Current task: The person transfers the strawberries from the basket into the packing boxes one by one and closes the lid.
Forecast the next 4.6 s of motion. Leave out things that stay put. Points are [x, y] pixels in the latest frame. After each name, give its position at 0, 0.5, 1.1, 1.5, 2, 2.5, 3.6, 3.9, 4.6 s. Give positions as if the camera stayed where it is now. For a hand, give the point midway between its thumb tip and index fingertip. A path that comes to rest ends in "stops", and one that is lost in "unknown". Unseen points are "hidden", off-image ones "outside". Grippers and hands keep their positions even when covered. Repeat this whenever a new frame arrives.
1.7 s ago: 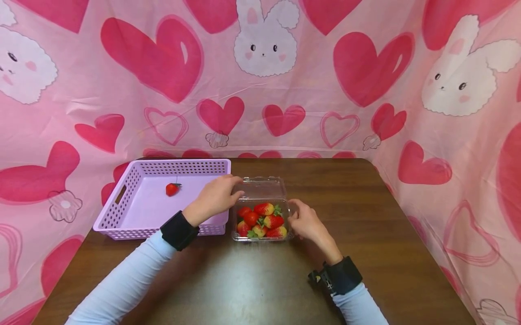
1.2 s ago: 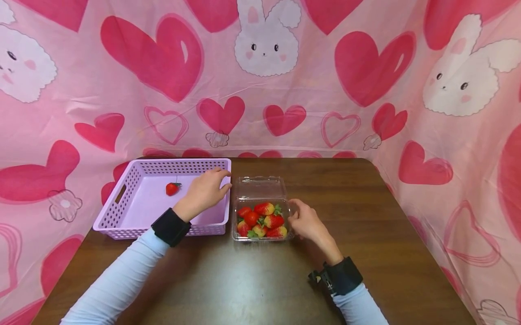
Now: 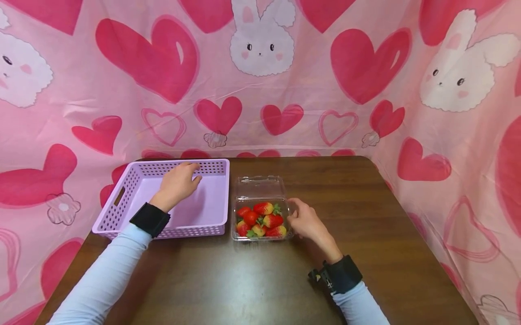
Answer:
red strawberry: hidden hidden hidden hidden [175, 188] [178, 190] [183, 186] [188, 185] [199, 185]
left hand: [197, 173] [189, 175] [174, 182] [171, 188] [172, 191] [173, 195] [180, 190] [185, 188] [198, 189]

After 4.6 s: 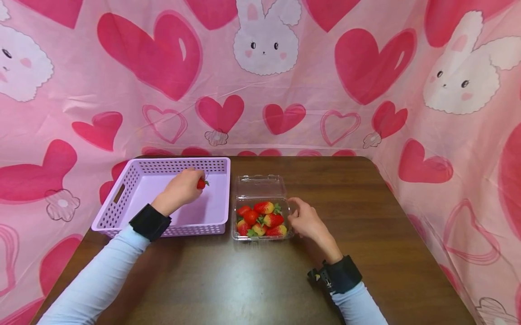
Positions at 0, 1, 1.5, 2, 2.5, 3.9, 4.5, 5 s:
red strawberry: [200, 183] [217, 189] [232, 198] [240, 209] [248, 221] [258, 229] stops
left hand: [199, 188] [219, 191] [237, 201] [244, 213] [250, 224] [262, 232] [262, 232] [252, 232]

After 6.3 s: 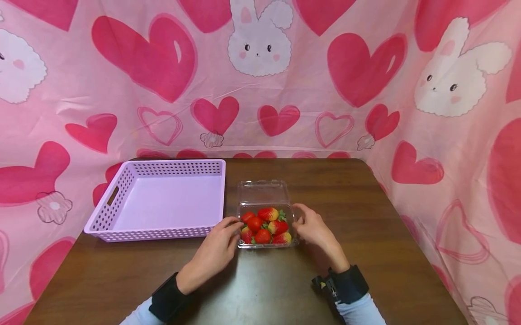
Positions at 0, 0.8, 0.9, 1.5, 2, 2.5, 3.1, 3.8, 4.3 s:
left hand: [241, 232] [243, 223] [242, 221] [243, 218] [244, 217] [243, 213] [244, 212] [243, 209] [242, 207]
right hand: [293, 218] [297, 216] [297, 215] [295, 208] [295, 207] [297, 203] [299, 204] [299, 205] [298, 208]

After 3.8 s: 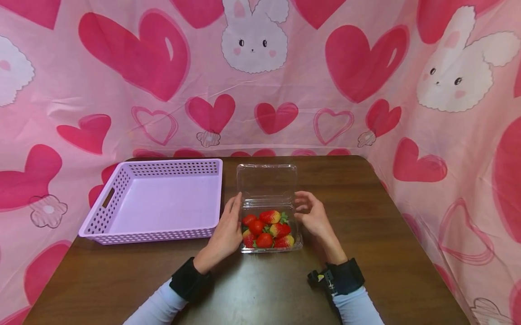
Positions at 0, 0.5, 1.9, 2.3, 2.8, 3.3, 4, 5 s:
red strawberry: [264, 240] [264, 240] [264, 240] [264, 240] [264, 240] [260, 242] [257, 232] [258, 226]
clear plastic clamshell box of strawberries: [268, 218] [269, 223] [267, 230] [267, 231] [266, 231] [265, 231] [262, 220] [262, 215]
left hand: [240, 210] [239, 208] [236, 218] [237, 226] [236, 231] [233, 233] [234, 226] [235, 221]
right hand: [297, 205] [297, 209] [294, 206] [294, 208] [292, 212] [292, 214] [291, 215] [292, 219]

